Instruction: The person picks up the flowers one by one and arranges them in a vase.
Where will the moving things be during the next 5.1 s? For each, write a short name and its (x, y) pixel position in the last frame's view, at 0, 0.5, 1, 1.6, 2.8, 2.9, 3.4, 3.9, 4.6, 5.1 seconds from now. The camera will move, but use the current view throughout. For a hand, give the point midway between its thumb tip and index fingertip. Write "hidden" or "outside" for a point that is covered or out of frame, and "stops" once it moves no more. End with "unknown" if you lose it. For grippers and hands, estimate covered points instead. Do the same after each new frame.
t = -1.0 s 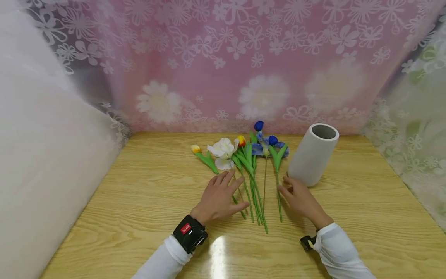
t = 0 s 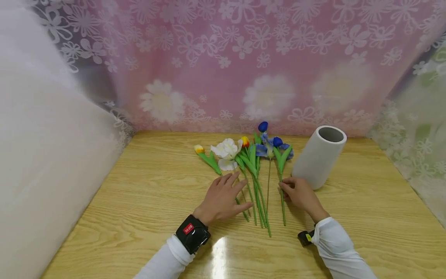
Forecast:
blue tulip: (281, 167) (286, 161) (297, 142) (331, 107) (430, 67) (432, 66) (411, 74) (368, 88) (331, 120) (331, 120)
left hand: (252, 191) (252, 187) (259, 181) (272, 173) (297, 154) (298, 153) (296, 157) (293, 163) (279, 166) (265, 168)
right hand: (283, 183) (288, 179) (295, 164) (317, 139) (380, 97) (384, 95) (367, 105) (348, 116) (342, 126) (310, 140)

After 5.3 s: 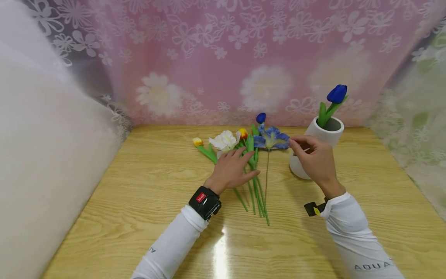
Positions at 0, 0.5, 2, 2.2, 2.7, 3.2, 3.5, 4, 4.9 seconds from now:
blue iris with brown stem: (270, 148) (270, 148) (268, 148) (268, 146) (280, 127) (301, 95) (331, 73) (395, 49) (381, 60)
left hand: (259, 162) (252, 165) (245, 169) (245, 168) (250, 164) (259, 157) (265, 153) (276, 146) (282, 147)
right hand: (292, 141) (272, 154) (267, 171) (269, 168) (277, 156) (290, 133) (308, 119) (343, 98) (348, 102)

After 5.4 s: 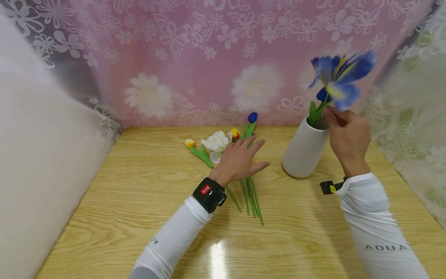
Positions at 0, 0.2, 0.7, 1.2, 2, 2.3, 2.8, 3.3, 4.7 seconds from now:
blue iris with brown stem: (337, 85) (318, 98) stops
yellow and red tulip: (236, 136) (236, 136) (236, 136) (236, 136) (236, 136) (233, 156) (236, 154) (258, 130) (431, 77)
left hand: (269, 152) (266, 154) (260, 156) (249, 161) (238, 166) (236, 167) (236, 165) (244, 160) (277, 144)
right hand: (329, 109) (330, 112) (331, 120) (295, 139) (253, 175) (253, 177) (255, 174) (266, 154) (390, 92)

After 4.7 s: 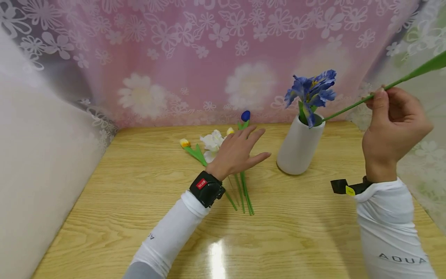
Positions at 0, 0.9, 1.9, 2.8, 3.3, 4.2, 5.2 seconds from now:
yellow and red tulip: (415, 73) (369, 72) (328, 103) stops
blue tulip: (243, 126) (243, 126) (243, 126) (243, 126) (243, 126) (234, 145) (244, 140)
left hand: (269, 142) (272, 146) (249, 155) (228, 165) (222, 169) (224, 169) (230, 168)
right hand: (379, 89) (341, 101) (303, 128) (251, 162) (245, 166) (248, 163) (255, 157)

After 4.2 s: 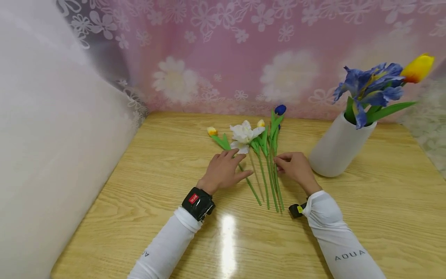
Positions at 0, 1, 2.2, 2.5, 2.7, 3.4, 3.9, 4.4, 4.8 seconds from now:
blue tulip: (274, 139) (285, 135) (416, 29) (445, 20) (444, 22) (376, 65) (365, 97) stops
left hand: (252, 163) (258, 162) (288, 145) (296, 141) (299, 142) (293, 147) (284, 149) (274, 155) (268, 157)
right hand: (277, 159) (287, 154) (385, 72) (405, 59) (404, 61) (377, 86) (369, 100) (317, 126) (297, 140)

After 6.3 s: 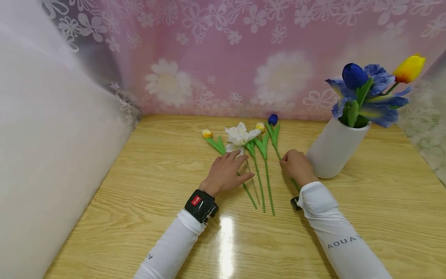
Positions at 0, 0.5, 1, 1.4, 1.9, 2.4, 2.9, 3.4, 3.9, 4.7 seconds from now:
blue tulip: (275, 143) (275, 140) (289, 107) (343, 70) outside outside outside (443, 62) (402, 112) (402, 112)
left hand: (254, 165) (255, 163) (260, 159) (266, 155) (281, 149) (287, 148) (292, 147) (291, 150) (287, 154) (264, 160)
right hand: (284, 163) (288, 159) (299, 144) (332, 124) (406, 95) (427, 89) (406, 98) (386, 109) (369, 124) (287, 160)

